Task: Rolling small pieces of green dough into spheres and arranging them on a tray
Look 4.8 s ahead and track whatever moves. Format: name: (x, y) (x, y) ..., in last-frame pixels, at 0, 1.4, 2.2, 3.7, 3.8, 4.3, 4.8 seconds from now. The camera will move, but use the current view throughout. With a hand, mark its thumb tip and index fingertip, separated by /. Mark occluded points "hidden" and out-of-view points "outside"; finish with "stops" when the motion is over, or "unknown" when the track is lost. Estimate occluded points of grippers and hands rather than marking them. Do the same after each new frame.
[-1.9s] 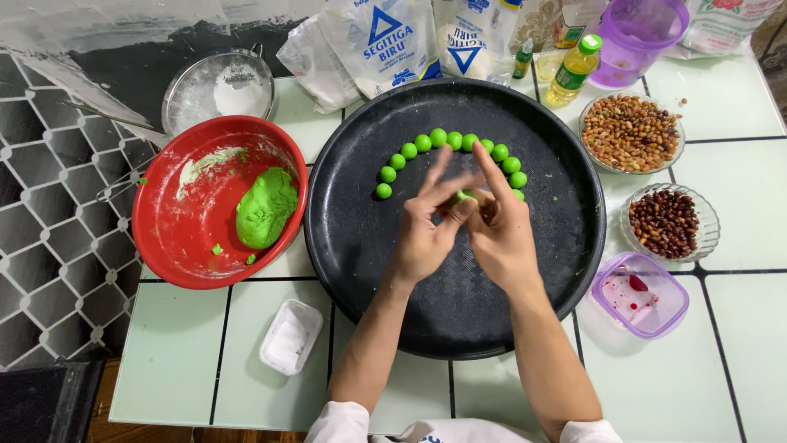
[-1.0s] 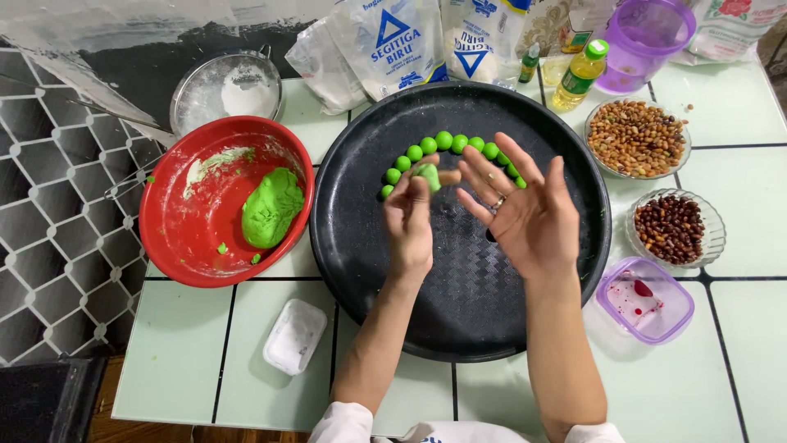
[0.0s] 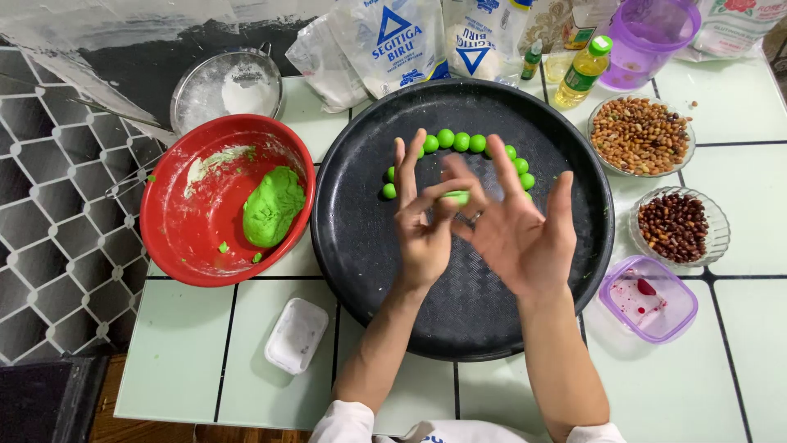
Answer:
small green dough piece: (456, 197) hidden (496, 229) (519, 204) (513, 213) (487, 253) (497, 249)
left hand: (460, 199)/(468, 191) (491, 216)/(490, 169) (491, 229)/(503, 183) (457, 290)/(511, 219) (449, 272)/(510, 206) (475, 245)/(482, 197) (489, 244)/(489, 204)
right hand: (571, 183)/(493, 138) (486, 228)/(480, 171) (543, 172)/(522, 127) (539, 157)/(568, 112) (514, 168)/(507, 127) (532, 214)/(524, 145) (550, 189)/(538, 127)

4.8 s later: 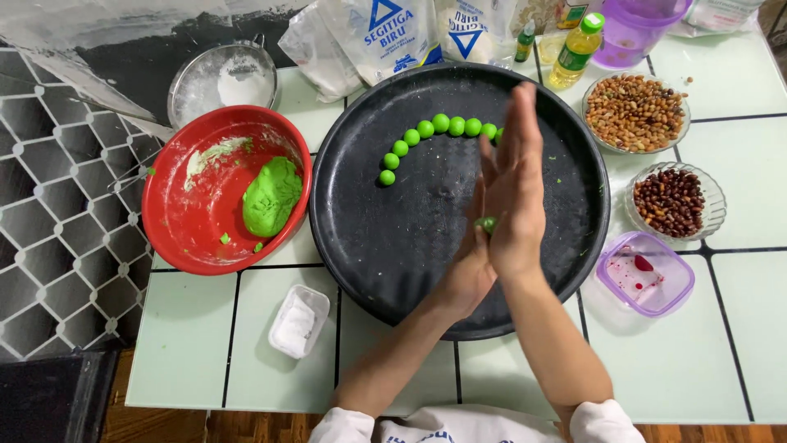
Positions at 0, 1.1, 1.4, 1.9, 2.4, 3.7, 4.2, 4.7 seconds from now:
small green dough piece: (488, 224) (477, 249) (497, 231) (499, 221) (500, 212) (512, 220) (485, 214) (463, 221)
left hand: (481, 220)/(482, 184) (431, 197)/(445, 139) (484, 228)/(478, 170) (478, 186)/(453, 142) (498, 211)/(480, 164) (500, 213)/(486, 157) (472, 187)/(465, 132) (456, 189)/(464, 141)
right hand: (534, 158)/(523, 100) (461, 235)/(461, 197) (531, 192)/(514, 123) (508, 162)/(478, 121) (563, 155)/(532, 106) (567, 194)/(558, 118) (481, 208)/(485, 154) (486, 259)/(485, 192)

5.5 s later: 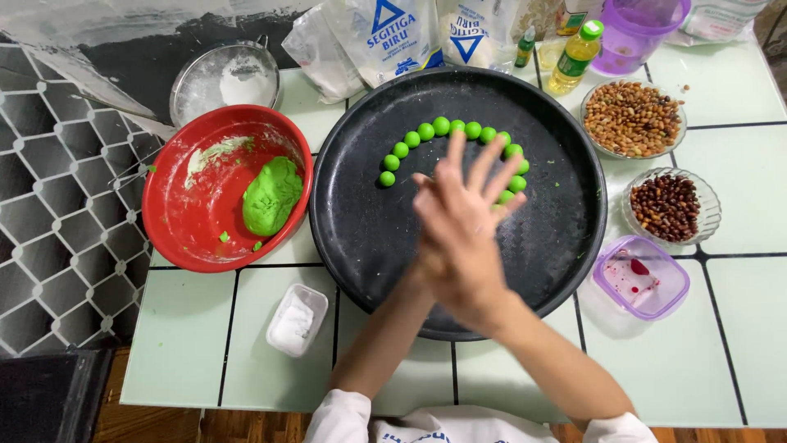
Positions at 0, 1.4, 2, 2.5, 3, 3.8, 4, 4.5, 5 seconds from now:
small green dough piece: hidden (453, 184) (467, 174) (464, 174) (463, 174) (470, 170) (468, 174) (464, 175) (470, 179)
left hand: (413, 174)/(462, 128) (437, 170)/(438, 187) (477, 204)/(489, 193) (488, 213)/(490, 196) (481, 210)/(489, 204) (480, 210)/(482, 204) (483, 214)/(492, 208) (484, 200)/(476, 200) (507, 181)/(474, 111)
right hand: (434, 229)/(421, 195) (478, 174)/(445, 160) (512, 166)/(468, 147) (506, 168)/(461, 150) (505, 169)/(459, 149) (510, 168)/(468, 146) (510, 168)/(468, 148) (503, 171)/(463, 149) (506, 178)/(459, 147)

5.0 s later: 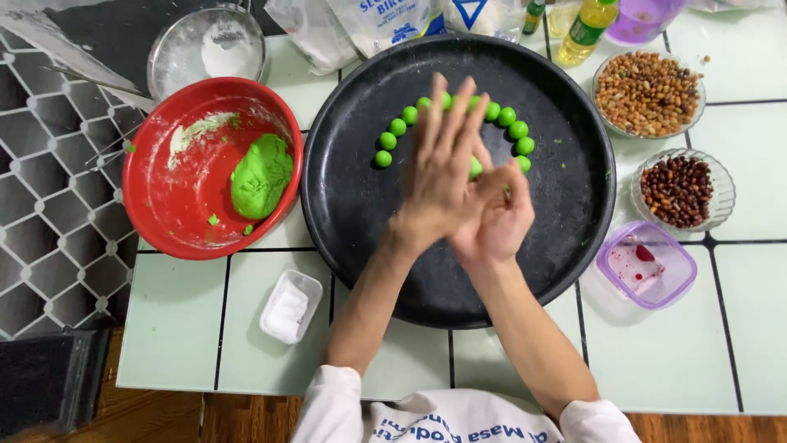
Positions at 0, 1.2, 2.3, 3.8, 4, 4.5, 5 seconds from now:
small green dough piece: (473, 167) (415, 157) (436, 225) (438, 184) (445, 209) (442, 216) (442, 215)
left hand: (514, 170)/(480, 92) (387, 94)/(385, 55) (410, 199)/(411, 91) (448, 187)/(452, 158) (460, 216)/(456, 191) (466, 192)/(465, 149) (393, 151)/(475, 130)
right hand: (512, 167)/(463, 131) (488, 233)/(435, 160) (441, 212)/(463, 145) (631, 274)/(636, 260) (630, 274)/(634, 256) (640, 255)/(641, 237) (480, 265)/(459, 229)

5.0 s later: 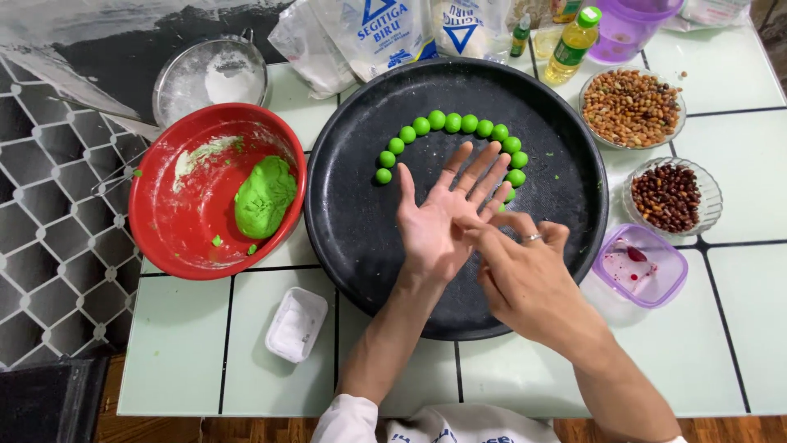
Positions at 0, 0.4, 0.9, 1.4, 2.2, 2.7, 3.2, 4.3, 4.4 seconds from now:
small green dough piece: (444, 226) (442, 225) (441, 225) (417, 206) (436, 220) (421, 222) (423, 211) (404, 206) (402, 206)
left hand: (395, 165)/(473, 144) (352, 159)/(415, 131) (345, 158)/(390, 135) (379, 156)/(425, 137) (380, 165)/(441, 132) (352, 164)/(414, 118) (354, 161)/(423, 124) (350, 152)/(408, 119) (345, 149)/(405, 117)
right hand: (485, 271)/(463, 237) (483, 220)/(470, 199) (454, 237)/(435, 225) (447, 213)/(434, 190) (431, 135)/(434, 90) (425, 233)/(426, 208) (452, 215)/(449, 178) (454, 182)/(441, 151) (446, 221)/(419, 193)

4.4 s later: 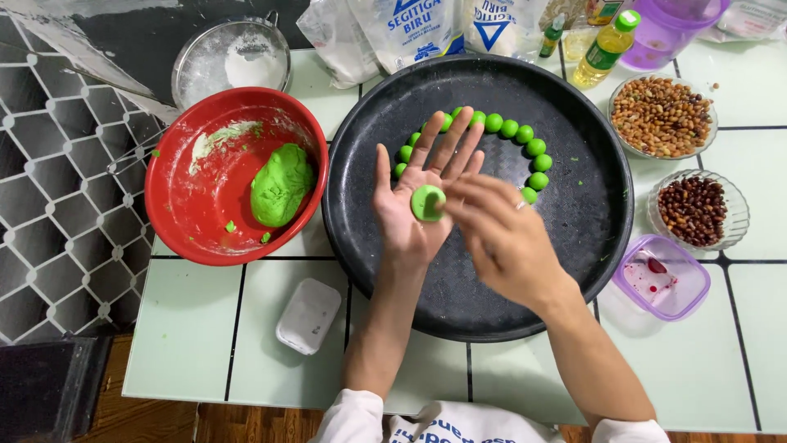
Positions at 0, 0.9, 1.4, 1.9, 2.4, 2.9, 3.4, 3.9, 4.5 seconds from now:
small green dough piece: (428, 203) (403, 194) (402, 194) (397, 192) (390, 191) (416, 193) (441, 205) (442, 203) (438, 194)
left hand: (374, 141)/(439, 111) (363, 143)/(399, 121) (365, 142)/(394, 126) (361, 142)/(388, 128) (354, 141)/(379, 128) (377, 144)/(409, 128) (412, 154)/(450, 140) (402, 152)/(447, 128) (379, 159)/(424, 127)
right hand: (477, 221)/(452, 191) (673, 108)/(670, 99) (676, 96)/(672, 89) (669, 84)/(665, 75) (655, 80)/(659, 74) (589, 98)/(586, 92) (455, 222)/(448, 200) (443, 230)/(445, 185) (446, 221)/(447, 192)

